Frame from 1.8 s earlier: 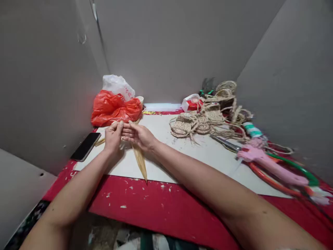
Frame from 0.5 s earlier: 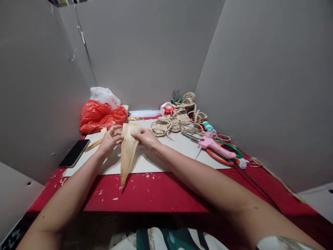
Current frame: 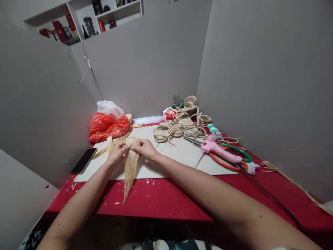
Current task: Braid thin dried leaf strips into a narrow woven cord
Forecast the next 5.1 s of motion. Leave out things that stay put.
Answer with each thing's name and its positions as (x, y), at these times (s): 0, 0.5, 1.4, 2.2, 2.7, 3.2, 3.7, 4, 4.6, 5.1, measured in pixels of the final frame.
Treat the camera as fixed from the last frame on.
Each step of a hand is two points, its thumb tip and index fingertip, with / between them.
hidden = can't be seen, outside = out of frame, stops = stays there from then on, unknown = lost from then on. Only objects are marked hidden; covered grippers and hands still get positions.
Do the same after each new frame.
wide dried corn husk: (131, 161) (131, 166) (129, 165) (129, 167) (129, 167) (125, 157) (121, 162) (119, 166) (122, 170) (122, 170)
small woven straw sandal: (162, 133) (162, 133) (162, 133) (162, 133) (162, 133) (162, 133) (160, 133) (161, 133) (179, 99) (181, 112)
narrow dried husk strip: (110, 144) (110, 145) (114, 142) (113, 142) (114, 141) (107, 136) (108, 139) (108, 140) stops
left hand: (131, 146)/(130, 145) (131, 145)/(132, 146) (134, 145)/(133, 143) (134, 147)/(134, 147) (133, 146)/(132, 146) (113, 135)/(111, 137) unknown
right hand: (131, 149)/(130, 146) (130, 148)/(132, 148) (134, 143)/(135, 145) (134, 146)/(134, 149) (135, 147)/(136, 149) (144, 133)/(146, 134) (160, 138)/(161, 134) (168, 137)/(167, 137) (185, 103)/(183, 104) (162, 122)/(160, 125)

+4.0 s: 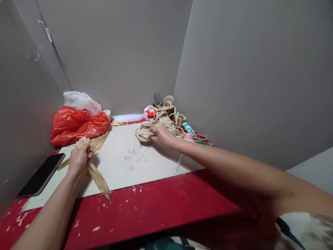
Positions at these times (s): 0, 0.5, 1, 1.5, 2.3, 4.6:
wide dried corn husk: (97, 176) (101, 181) (102, 182) (101, 173) (104, 173) (85, 171)
small woven straw sandal: (145, 133) (162, 96) (164, 115) stops
left hand: (93, 142)/(91, 144) (101, 143)/(99, 150) (102, 145)/(101, 152) (102, 147)/(100, 143) (102, 149)/(101, 147) (83, 141)/(81, 144)
right hand: (152, 136)/(151, 137) (168, 102)/(166, 102) (146, 120)/(145, 123) (106, 136)/(102, 137) (110, 138)/(105, 145) (137, 114)/(136, 116)

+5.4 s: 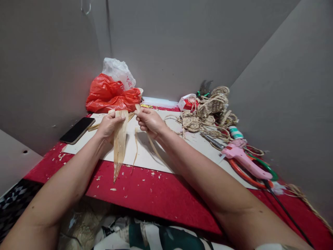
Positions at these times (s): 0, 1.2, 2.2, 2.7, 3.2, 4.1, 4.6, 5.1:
wide dried corn husk: (120, 140) (123, 144) (100, 136) (117, 139) (121, 141) (122, 141) (109, 123) (107, 124)
bunch of thin husk strips: (151, 142) (147, 148) (162, 121) (148, 145) (142, 149) (145, 149) (153, 138) (151, 140)
narrow dried husk strip: (111, 113) (110, 115) (113, 122) stops
left hand: (128, 118)/(126, 115) (132, 121)/(132, 120) (103, 98)/(105, 102) (126, 112)/(127, 114) (130, 118)/(131, 117) (131, 121)/(130, 115) (93, 93)/(90, 90) (101, 100)/(98, 102)
right hand: (134, 112)/(140, 115) (129, 121)/(136, 125) (167, 107)/(173, 104) (136, 114)/(141, 115) (127, 119)/(133, 122) (128, 120)/(134, 123) (155, 110)/(155, 111) unknown

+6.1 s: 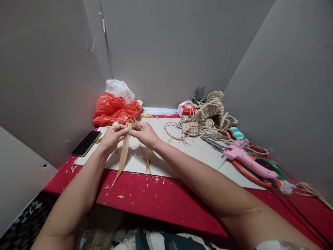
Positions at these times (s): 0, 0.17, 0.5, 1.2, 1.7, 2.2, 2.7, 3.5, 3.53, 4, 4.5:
wide dried corn husk: (124, 153) (124, 153) (123, 123) (106, 136) (116, 121) hidden hidden hidden hidden hidden hidden
black smartphone: (86, 143) (86, 143) (86, 143) (86, 143) (86, 143) (86, 143) (94, 138) (96, 138) stops
bunch of thin husk strips: (148, 154) (148, 155) (156, 142) (171, 121) (159, 130) (156, 138) (153, 146) (153, 149) stops
left hand: (130, 130)/(128, 131) (132, 131)/(128, 133) (109, 116)/(108, 118) (117, 119)/(115, 119) (121, 123)/(118, 119) (136, 129)/(134, 126) (96, 138)/(86, 133) (100, 142)/(88, 132) (100, 142)/(88, 132) (99, 142)/(89, 131) (101, 142)/(92, 131)
right hand: (128, 132)/(133, 134) (128, 132)/(132, 134) (149, 121)/(150, 122) (179, 95)/(183, 97) (169, 105)/(171, 104) (154, 108)/(160, 110) (143, 121)/(149, 121) (143, 123)/(146, 123) (143, 124)/(146, 123) (142, 125)/(146, 125) (142, 126)/(145, 127)

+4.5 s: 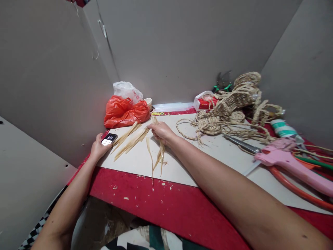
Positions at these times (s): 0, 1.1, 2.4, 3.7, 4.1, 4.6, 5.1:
black smartphone: (108, 140) (99, 147) (104, 144) stops
bunch of thin husk strips: (161, 151) (157, 153) (122, 146) (141, 159) (143, 160) (146, 158) (145, 158)
left hand: (112, 144)/(103, 134) (119, 135)/(114, 129) (118, 120)/(120, 121) (156, 138)/(154, 140) (155, 137)/(155, 140) (156, 137)/(157, 141) (157, 138)/(158, 143)
right hand: (148, 127)/(151, 127) (140, 130)/(142, 131) (133, 122)/(134, 127) (155, 137)/(157, 139) (155, 139)/(157, 140) (159, 137)/(162, 139) (156, 139)/(160, 145)

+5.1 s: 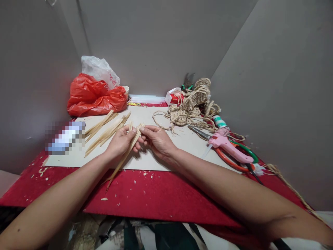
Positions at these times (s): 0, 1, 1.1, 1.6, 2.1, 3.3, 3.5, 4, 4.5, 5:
bunch of thin husk strips: (126, 151) (128, 153) (128, 153) (128, 155) (128, 156) (129, 153) (129, 157) (148, 149) (156, 153) (156, 149)
left hand: (140, 128)/(140, 133) (142, 130)/(139, 138) (142, 130)/(138, 137) (141, 130)/(137, 135) (141, 130)/(136, 134) (140, 129)/(136, 135) (138, 129)/(134, 135) (139, 129)/(136, 134) (146, 137)/(141, 140) (144, 134)/(139, 137)
right hand: (139, 129)/(142, 135) (139, 128)/(143, 132) (139, 128)/(143, 132) (140, 128)/(144, 132) (139, 128)/(143, 132) (141, 125)/(146, 133) (141, 125)/(145, 133) (146, 122)/(149, 126) (142, 123)/(141, 128) (140, 125)/(147, 133)

